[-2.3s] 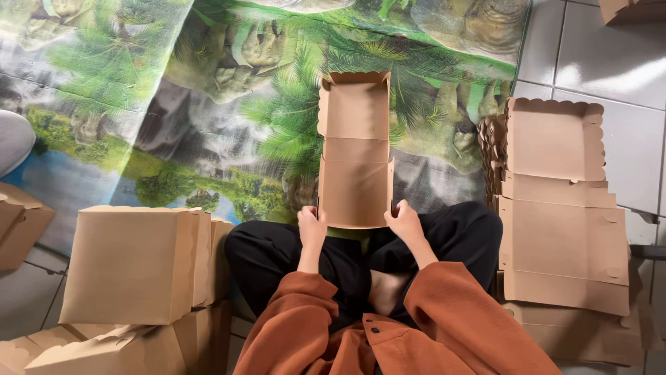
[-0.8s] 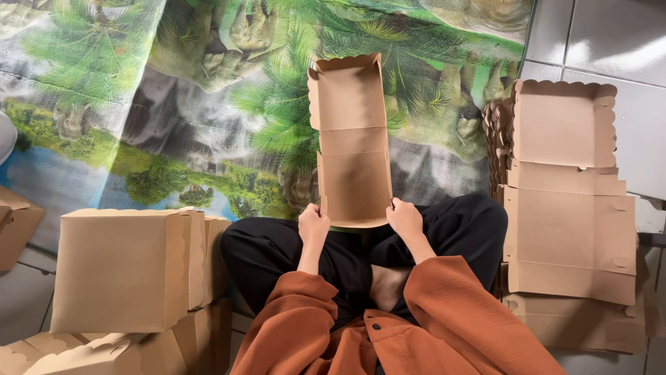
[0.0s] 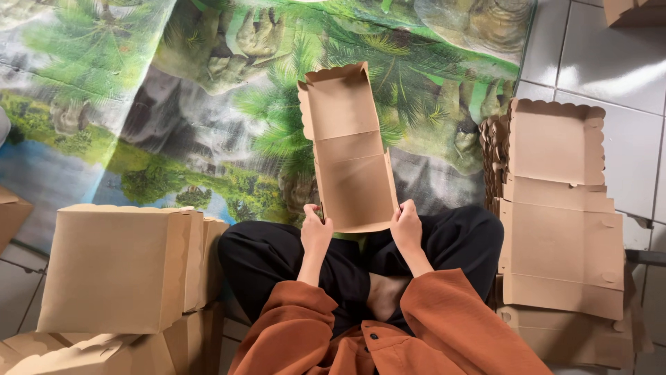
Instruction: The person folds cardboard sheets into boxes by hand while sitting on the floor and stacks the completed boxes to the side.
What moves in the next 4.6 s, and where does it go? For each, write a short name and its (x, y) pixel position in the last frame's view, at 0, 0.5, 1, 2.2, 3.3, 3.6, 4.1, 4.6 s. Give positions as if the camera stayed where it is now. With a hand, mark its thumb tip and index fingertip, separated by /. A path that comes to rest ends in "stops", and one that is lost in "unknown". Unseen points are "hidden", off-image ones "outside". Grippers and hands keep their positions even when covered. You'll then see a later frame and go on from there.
left hand: (325, 221)/(318, 211) (330, 202)/(316, 199) (322, 173)/(314, 170) (310, 160)/(311, 164) (315, 166)/(313, 171) stops
right hand: (399, 212)/(402, 209) (391, 205)/(394, 197) (348, 165)/(348, 167) (316, 161)/(316, 160) (317, 163)/(319, 163) (318, 166)/(321, 163) (318, 168)/(318, 166) (316, 161)/(318, 160)

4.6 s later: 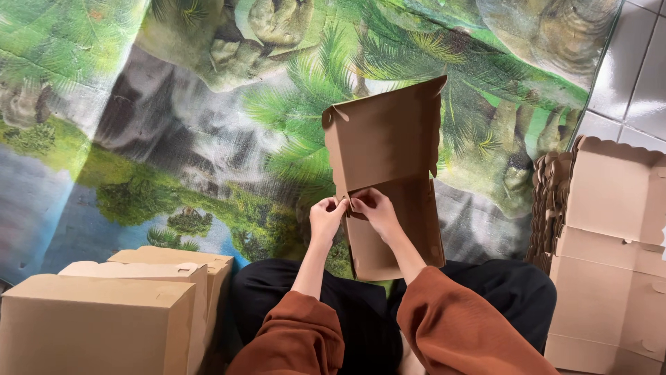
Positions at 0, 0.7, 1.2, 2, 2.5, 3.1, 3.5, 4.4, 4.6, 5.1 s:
brown cardboard box with scalloped lid: (386, 179) (386, 177) (386, 176) (384, 178) (377, 180) (383, 184) (395, 190) (399, 195) stops
left hand: (347, 203)/(343, 205) (346, 203)/(343, 201) (349, 199)/(344, 199) (344, 205)/(342, 205) (342, 204)/(337, 199) (340, 203)/(338, 195) (369, 215)/(339, 208) (438, 217)/(434, 211) (440, 217)/(437, 215) (444, 219)/(443, 219)
right hand: (351, 200)/(352, 198) (351, 197)/(350, 196) (351, 196)/(351, 196) (392, 204)/(388, 196) (478, 213)/(471, 206) (441, 208)/(439, 203) (452, 216)/(449, 207) (455, 220)/(449, 219) (451, 216)/(445, 215) (445, 213)/(444, 220)

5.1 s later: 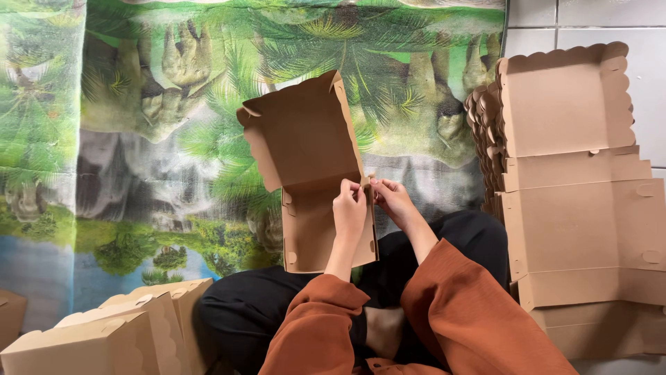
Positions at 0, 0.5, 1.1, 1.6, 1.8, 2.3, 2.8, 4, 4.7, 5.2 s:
brown cardboard box with scalloped lid: (315, 177) (317, 177) (310, 180) (310, 182) (308, 184) (309, 184) (306, 183) (315, 181) (313, 183) (319, 200)
left hand: (359, 190)/(357, 190) (363, 196)/(361, 194) (356, 193)/(352, 193) (358, 194)/(356, 186) (357, 182)/(355, 186) (356, 186)/(355, 182) (352, 184)/(354, 184) (300, 247)/(277, 233) (294, 265)/(284, 233) (300, 280)/(289, 243)
right hand: (370, 182)/(372, 189) (369, 186)/(375, 193) (363, 185)/(370, 194) (360, 185)/(369, 192) (362, 186)/(368, 193) (356, 189)/(368, 192) (360, 183)/(363, 186) (364, 185)/(369, 187) (345, 199)/(367, 190) (368, 168)/(364, 158)

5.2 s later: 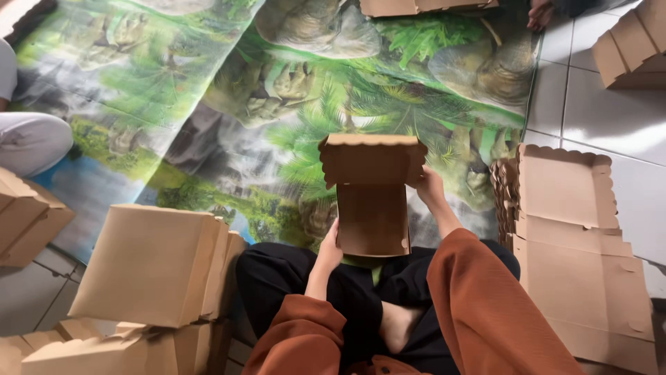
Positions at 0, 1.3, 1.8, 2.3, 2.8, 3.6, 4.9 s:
brown cardboard box with scalloped lid: (373, 191) (396, 215) (401, 210) (395, 209) stops
left hand: (339, 249)/(339, 215) (355, 239)/(361, 233) (380, 230)/(384, 224) (379, 223)/(383, 221) (389, 213)/(388, 211) (386, 214)/(385, 214) (385, 224)/(380, 220)
right hand: (415, 179)/(412, 173) (376, 260)/(387, 251) (387, 244)/(397, 236) (392, 226)/(394, 234) (397, 220)/(398, 222) (391, 225)/(398, 224) (394, 219)/(392, 216)

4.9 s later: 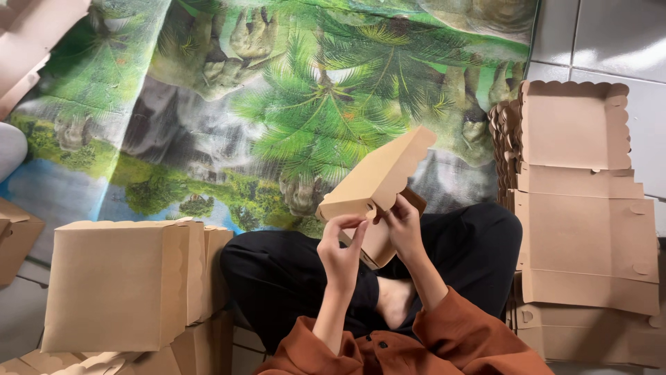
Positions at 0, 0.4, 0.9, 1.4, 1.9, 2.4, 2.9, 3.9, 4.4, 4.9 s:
brown cardboard box with scalloped lid: (377, 192) (376, 191) (376, 192) (376, 188) (374, 189) (367, 198) (396, 192) (367, 193) stops
left hand: (366, 219)/(359, 216) (367, 215)/(370, 223) (375, 222)/(365, 238) (372, 217)/(370, 228) (369, 215)/(366, 231) (353, 215)/(355, 226) (358, 212)/(366, 205) (359, 223)/(355, 222) (369, 225)/(363, 225) (376, 226)/(371, 228)
right hand: (378, 204)/(375, 201) (383, 217)/(378, 204) (390, 223)/(385, 218) (378, 216)/(380, 225) (381, 221)/(382, 230) (403, 217)/(392, 211) (452, 191)/(457, 178) (386, 219)/(383, 218) stops

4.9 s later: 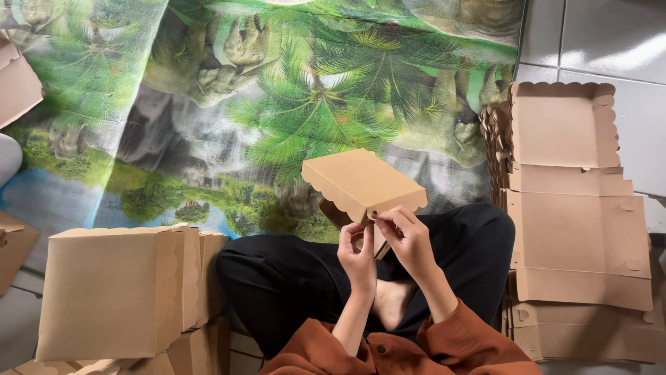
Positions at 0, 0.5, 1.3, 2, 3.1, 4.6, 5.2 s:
brown cardboard box with scalloped lid: (363, 191) (365, 190) (367, 189) (372, 195) (341, 174) stops
left hand: (371, 226)/(367, 228) (371, 224)/(373, 225) (375, 233)/(384, 225) (304, 192)/(313, 199) (312, 205)/(306, 202) (321, 213)/(311, 208) (321, 213)/(309, 208)
right hand: (378, 219)/(376, 221) (380, 221)/(379, 220) (387, 214)/(394, 217) (400, 237)/(404, 242) (371, 215)/(372, 192) (377, 209)/(379, 185) (374, 210)/(381, 194)

